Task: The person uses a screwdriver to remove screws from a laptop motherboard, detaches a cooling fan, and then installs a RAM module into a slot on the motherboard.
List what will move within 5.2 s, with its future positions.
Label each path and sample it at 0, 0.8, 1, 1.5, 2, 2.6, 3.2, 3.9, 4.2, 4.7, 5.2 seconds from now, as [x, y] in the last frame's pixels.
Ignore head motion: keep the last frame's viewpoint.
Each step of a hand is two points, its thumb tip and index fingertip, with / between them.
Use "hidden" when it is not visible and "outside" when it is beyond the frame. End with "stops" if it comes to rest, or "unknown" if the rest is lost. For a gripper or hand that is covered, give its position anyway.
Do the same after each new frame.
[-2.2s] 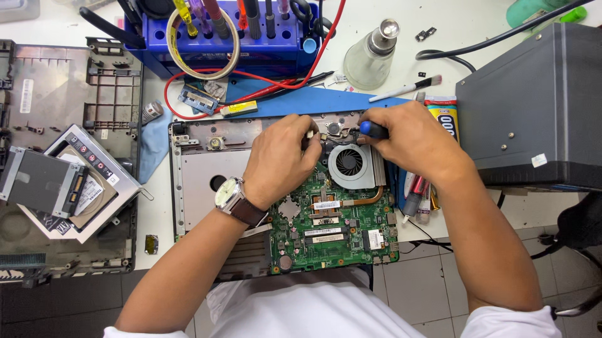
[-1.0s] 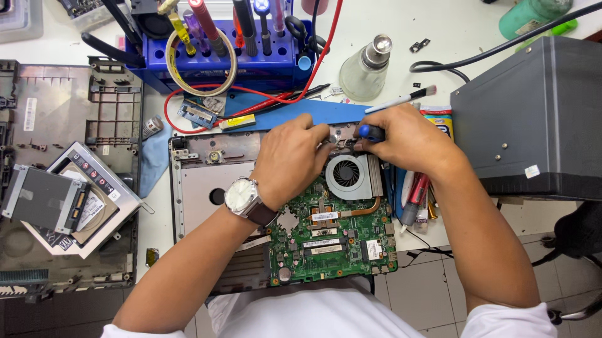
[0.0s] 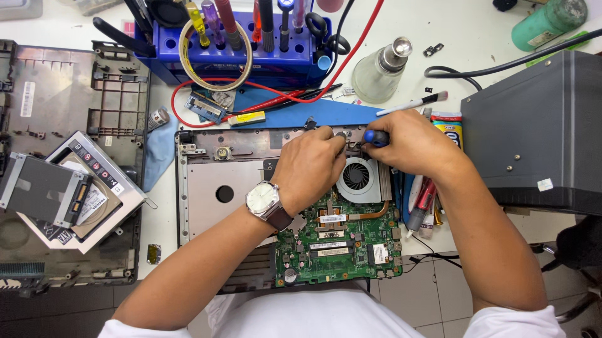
blue and black handled screwdriver: [375, 138] [372, 145] [367, 141] [367, 142] [367, 142] [340, 161] [333, 165] [329, 169] [328, 169] [326, 171] [343, 161]
black power jack with cable: [310, 123] [310, 119] [309, 120] [310, 123] [311, 124] [307, 131] [304, 147] stops
left hand: [343, 152]/[336, 155] [334, 146]/[330, 146] [330, 153]/[327, 152] [317, 156]/[324, 166] [321, 167]/[329, 167] [292, 157]/[314, 140] [295, 172]/[301, 159] [301, 169]/[298, 165] [304, 169]/[298, 165] [305, 166]/[301, 165] [297, 164]/[300, 160]
right hand: [369, 153]/[368, 146] [367, 157]/[369, 149] [364, 153]/[365, 148] [363, 154]/[361, 147] [364, 154]/[358, 142] [327, 170]/[325, 165] [327, 170]/[322, 164] [330, 173]/[324, 167] [331, 172]/[323, 166] [331, 174]/[323, 166] [331, 163]/[327, 160]

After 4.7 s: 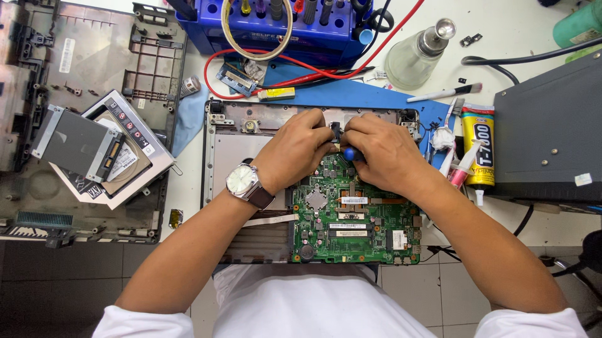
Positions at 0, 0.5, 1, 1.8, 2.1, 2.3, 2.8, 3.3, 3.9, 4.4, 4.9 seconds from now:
blue and black handled screwdriver: [351, 153] [372, 142] [445, 103] [495, 101] [417, 121] [377, 144] [366, 154] stops
left hand: [330, 146]/[327, 144] [324, 142]/[327, 139] [316, 137]/[317, 128] [342, 115]/[333, 118] [349, 140]/[344, 142] [350, 147]/[345, 147] [341, 156]/[340, 157] [343, 155]/[340, 157] [336, 156]/[334, 157] [332, 155]/[332, 158] [339, 161]/[334, 155]
right hand: [356, 156]/[349, 148] [360, 143]/[356, 139] [408, 85]/[404, 89] [455, 81]/[449, 85] [395, 123]/[389, 113] [369, 152]/[362, 143] [365, 160]/[354, 155] [365, 162]/[356, 161] [355, 167]/[354, 160] [358, 163]/[355, 159] [357, 162]/[353, 158]

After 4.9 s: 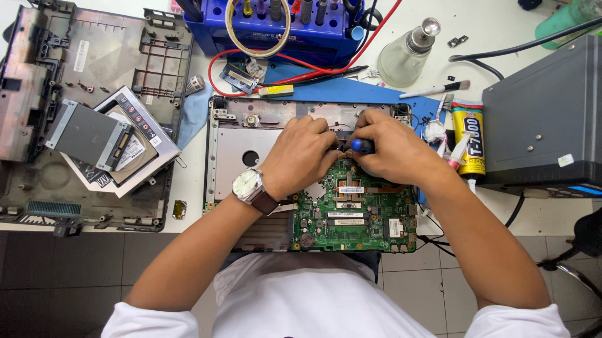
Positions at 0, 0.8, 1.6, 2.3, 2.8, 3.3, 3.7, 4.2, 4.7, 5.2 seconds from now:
blue and black handled screwdriver: [361, 146] [358, 143] [357, 143] [357, 144] [352, 138] [342, 143] [353, 138] [348, 134] [334, 133] [297, 133]
left hand: [336, 153]/[332, 147] [333, 148]/[333, 147] [326, 148]/[331, 151] [321, 153]/[328, 153] [321, 154]/[326, 153] [323, 154]/[328, 153] [322, 158]/[328, 152] [312, 163]/[326, 153] [308, 169]/[309, 155] [293, 157]/[277, 146]
right hand: [354, 153]/[350, 150] [352, 152]/[345, 146] [354, 154]/[350, 145] [350, 153]/[344, 147] [343, 151]/[343, 146] [351, 151]/[343, 152] [350, 152]/[347, 144] [346, 151]/[348, 141] [330, 143]/[323, 126] [315, 128]/[299, 115]

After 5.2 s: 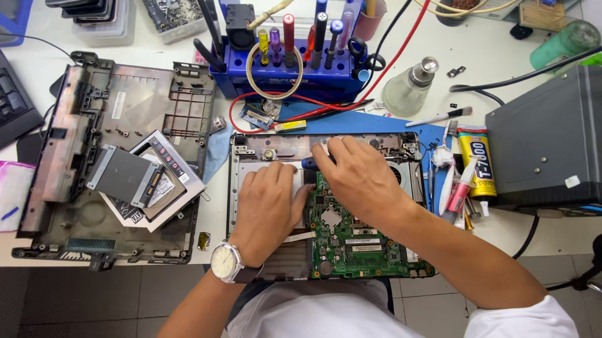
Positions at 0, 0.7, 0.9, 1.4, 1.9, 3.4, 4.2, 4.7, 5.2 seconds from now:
blue and black handled screwdriver: [311, 163] [295, 148] hidden hidden hidden [300, 145] stops
blue RAM module with white label: [257, 116] [257, 116] [257, 116] [252, 119] [258, 122] [290, 186] stops
teal RAM module with black chips: hidden hidden hidden hidden hidden [257, 110] hidden hidden [298, 182]
left hand: [309, 187]/[294, 177] [299, 197]/[284, 174] [292, 197]/[276, 175] [282, 196]/[267, 192] [276, 185]/[262, 180] [273, 189]/[263, 182] [278, 193]/[264, 171] [274, 186]/[267, 167] [278, 191]/[282, 168]
right hand: [328, 159]/[313, 147] [308, 156]/[305, 142] [284, 142]/[286, 140] [254, 130]/[274, 118] [258, 127]/[278, 121] [257, 128]/[277, 124] [262, 138]/[263, 127] [248, 135]/[250, 128] [312, 170]/[304, 157]

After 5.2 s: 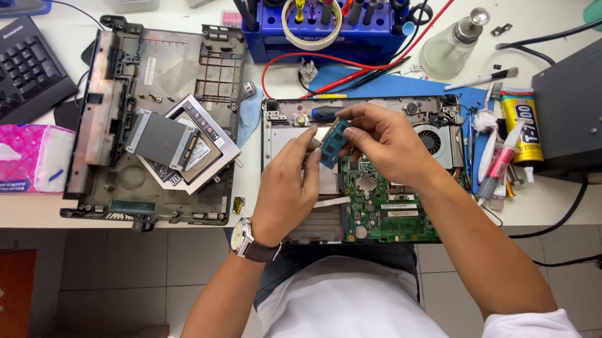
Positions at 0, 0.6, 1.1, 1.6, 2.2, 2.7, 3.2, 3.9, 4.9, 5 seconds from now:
teal RAM module with black chips: [333, 143] [373, 184] [394, 205] [399, 217] [399, 228] [400, 227] [399, 225] stops
left hand: [314, 150]/[318, 127] [362, 190]/[368, 178] [388, 223]/[392, 197] [390, 233]/[392, 210] [391, 241]/[387, 230] [392, 236]/[388, 230] [388, 236]/[388, 225] [394, 236]/[394, 216] [393, 247]/[394, 233] [394, 243]/[393, 232]
right hand: [348, 131]/[338, 118] [387, 190]/[383, 165] [407, 211]/[413, 191] [413, 226]/[415, 211] [411, 234]/[415, 226] [413, 232]/[418, 232] [410, 233]/[415, 231] [417, 231]/[422, 223] [413, 232]/[417, 233] [413, 230]/[416, 233]

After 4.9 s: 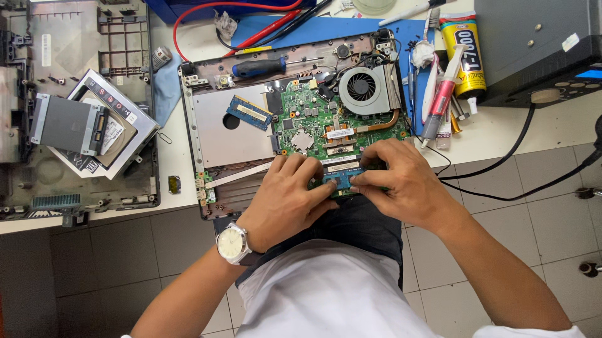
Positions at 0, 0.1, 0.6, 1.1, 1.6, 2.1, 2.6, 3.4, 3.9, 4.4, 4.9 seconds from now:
blue RAM module with white label: [249, 112] [249, 112] [249, 112] [245, 114] [266, 128] [352, 174] [343, 173] [344, 172] [343, 171] stops
left hand: [333, 203]/[332, 189] [334, 199]/[331, 187] [322, 187]/[321, 161] [236, 164]/[236, 149] [266, 171]/[253, 178] [336, 190]/[329, 155] [335, 185]/[327, 163] [333, 181]/[328, 168] [333, 180]/[327, 169] [332, 180]/[327, 172] [335, 177]/[330, 162]
right hand: [355, 184]/[359, 185] [355, 183]/[358, 185] [341, 147]/[337, 145] [251, 126]/[258, 104] [272, 134]/[261, 113] [358, 176]/[356, 154] [349, 177]/[347, 168] [351, 179]/[350, 174] [356, 174]/[352, 172] [356, 175]/[360, 170] [354, 173]/[359, 169]

